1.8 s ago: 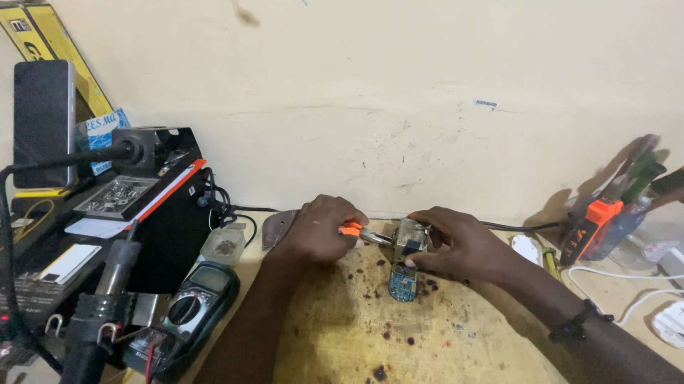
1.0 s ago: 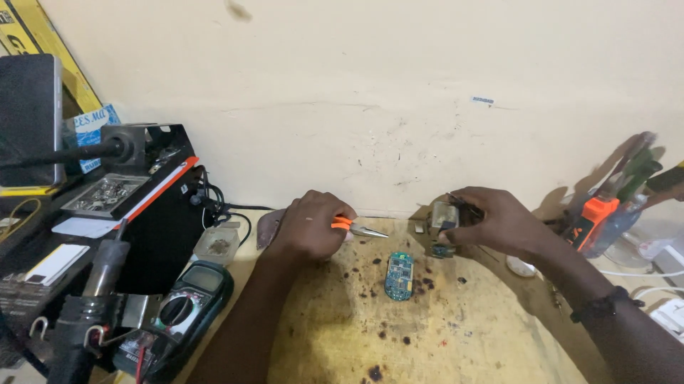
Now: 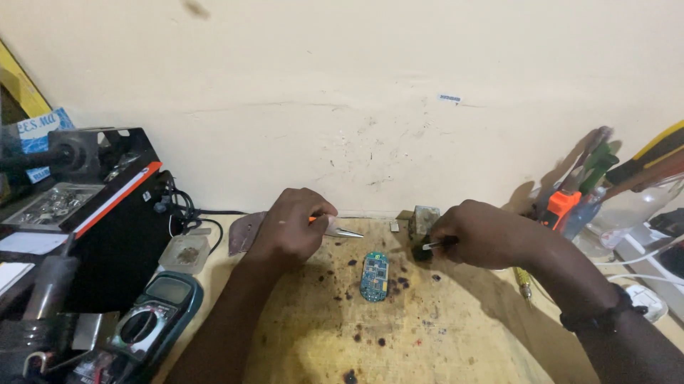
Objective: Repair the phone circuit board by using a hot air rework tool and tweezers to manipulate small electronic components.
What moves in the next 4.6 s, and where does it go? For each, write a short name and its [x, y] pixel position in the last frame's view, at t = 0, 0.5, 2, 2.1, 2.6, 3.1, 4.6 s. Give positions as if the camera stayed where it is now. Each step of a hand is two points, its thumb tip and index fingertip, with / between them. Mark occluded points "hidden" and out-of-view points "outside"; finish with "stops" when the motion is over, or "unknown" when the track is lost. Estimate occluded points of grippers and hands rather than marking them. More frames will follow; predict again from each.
orange-handled needle-nose pliers: [326, 226] [326, 225] [295, 221] stops
black metal tweezers: [438, 243] [416, 263] [417, 207] [414, 205] [435, 210] [441, 211] [444, 214]
left hand: [327, 217]/[336, 215] [331, 218]/[336, 215] [395, 219]/[396, 209] [394, 215]/[391, 204] [398, 220]/[393, 210] [399, 230]/[391, 214] [397, 239]/[394, 220]
right hand: [447, 253]/[439, 253] [421, 278]/[415, 268] [417, 197]/[412, 210] [404, 224]/[399, 214] [390, 230]/[391, 207] [392, 229]/[396, 216] [396, 235]/[399, 223]

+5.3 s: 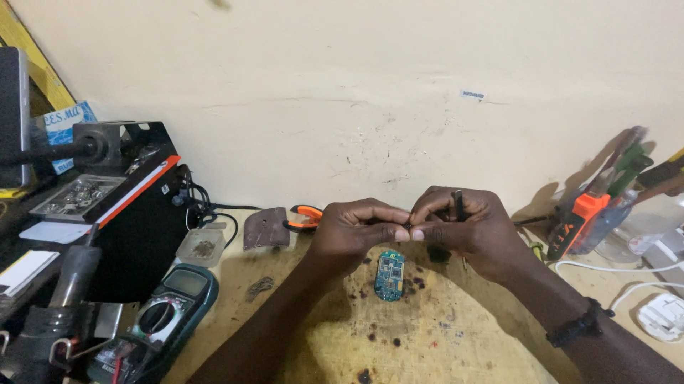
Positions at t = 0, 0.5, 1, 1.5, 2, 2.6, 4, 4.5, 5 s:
blue-green phone circuit board: [390, 275] [390, 275] [390, 275] [390, 275] [389, 278] [390, 283] [400, 210] stops
black metal tweezers: [460, 215] [465, 219] [514, 195] [439, 219] [397, 258] [418, 261] [450, 222] [456, 223] [459, 224]
tiny metal component: [409, 226] [412, 227] [499, 329] stops
left hand: [408, 233]/[410, 218] [409, 234]/[413, 220] [476, 280]/[486, 279] [372, 210]/[383, 204] [368, 217]/[376, 212] [365, 215]/[374, 212] [391, 221]/[394, 225] [385, 221]/[389, 221] [387, 221]/[390, 219]
right hand: [411, 231]/[410, 221] [415, 232]/[418, 218] [465, 183]/[469, 174] [425, 237]/[432, 238] [412, 267]/[385, 251] [413, 288]/[392, 262] [418, 225]/[420, 216] [419, 229]/[420, 219] [419, 232]/[418, 223]

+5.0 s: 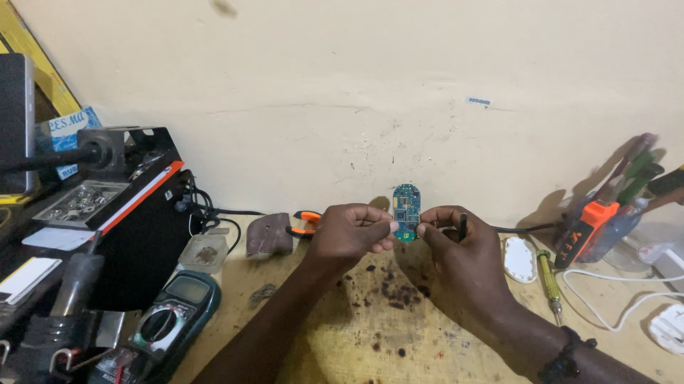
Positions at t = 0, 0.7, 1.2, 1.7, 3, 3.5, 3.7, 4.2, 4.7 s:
blue-green phone circuit board: [406, 212] [408, 213] [408, 213] [408, 213] [420, 227] [423, 231] [423, 231] [424, 235] [423, 244]
black metal tweezers: [463, 227] [465, 228] [465, 228] [465, 227] [500, 224] [493, 180] [488, 180] [487, 183] [483, 200]
left hand: [390, 224]/[393, 222] [391, 227]/[393, 223] [391, 225]/[395, 223] [392, 226]/[396, 222] [406, 242]/[403, 248] [407, 245]/[407, 246] [408, 246]/[408, 246] [400, 246]/[407, 241] [395, 253]/[405, 250]
right hand: [422, 235]/[421, 226] [423, 234]/[424, 226] [421, 235]/[423, 226] [422, 234]/[425, 226] [531, 144]/[500, 203] [476, 193]/[493, 177] [468, 188]/[479, 182] [468, 189]/[469, 178] [455, 215]/[443, 199]

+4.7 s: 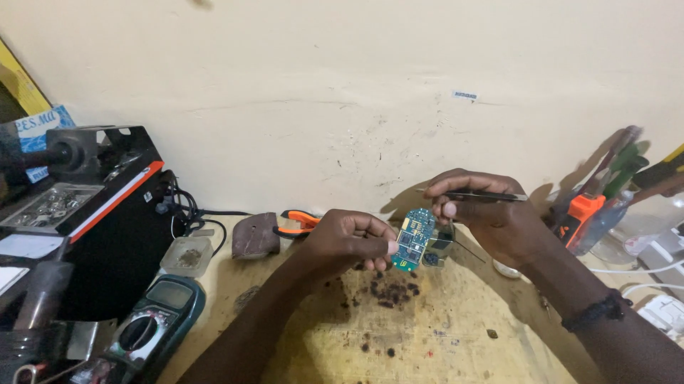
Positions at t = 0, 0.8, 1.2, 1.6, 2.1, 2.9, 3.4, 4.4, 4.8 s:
black metal tweezers: [472, 194] [464, 208] [464, 208] [458, 208] stops
right hand: [445, 210]/[433, 194] [434, 230]/[416, 208] [434, 228]/[418, 207] [436, 229]/[418, 208] [435, 229]/[418, 208] [434, 231]/[419, 210] [434, 239]/[416, 210] stops

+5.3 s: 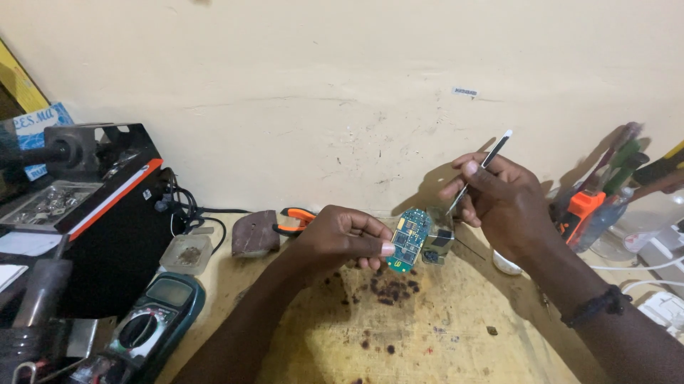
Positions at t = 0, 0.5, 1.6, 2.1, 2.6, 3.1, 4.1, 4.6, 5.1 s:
blue-green phone circuit board: [408, 240] [381, 269] [374, 272] [375, 273] [374, 274] [378, 274] [368, 298] stops
black metal tweezers: [478, 173] [426, 210] [431, 210] [450, 197] [450, 198] [451, 196] [350, 175] [258, 155] [324, 195]
black hot air rework gun: [26, 331] [26, 331] [26, 331] [26, 331] [26, 331] [26, 331] [175, 308] [267, 178] [277, 220]
left hand: [389, 250]/[394, 244] [359, 263]/[368, 268] [360, 284]/[367, 267] [362, 287]/[369, 268] [361, 285]/[369, 266] [370, 275]/[378, 262] [486, 266]/[481, 267] [378, 212]/[379, 231] [312, 197]/[304, 184]
right hand: [468, 166]/[455, 163] [409, 226]/[409, 215] [413, 222]/[409, 214] [428, 207]/[427, 198] [429, 207]/[428, 198] [427, 204]/[426, 196] [132, 381]/outside [210, 222]/[206, 201] [289, 223]/[288, 187]

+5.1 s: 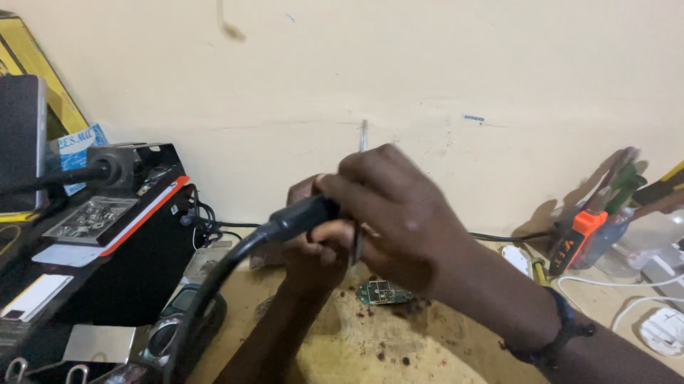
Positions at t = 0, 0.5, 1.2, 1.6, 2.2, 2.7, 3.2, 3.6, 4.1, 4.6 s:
small metal transformer block: [448, 248] [446, 253] [376, 266] [370, 271] stops
black metal tweezers: [360, 187] [485, 247] [382, 262] [384, 262] [455, 218] [448, 232] [448, 228] [444, 235] stops
black hot air rework gun: [315, 210] [244, 177] [246, 176] [253, 179] [346, 169] [382, 186] [385, 183] [394, 193] stops
left hand: [345, 191]/[336, 180] [224, 166]/[237, 173] [224, 165]/[244, 170] [234, 160]/[251, 169] [352, 139]/[353, 162] [396, 154]/[372, 153] [395, 159]/[382, 135] [409, 168]/[395, 146] stops
right hand: [328, 211]/[327, 179] [447, 261]/[447, 226] [386, 284]/[375, 236] [391, 274]/[383, 238] [445, 216]/[436, 224] [430, 248]/[437, 232] [433, 246]/[438, 230] [427, 255]/[432, 237] [425, 246]/[434, 231] [426, 248]/[434, 234]

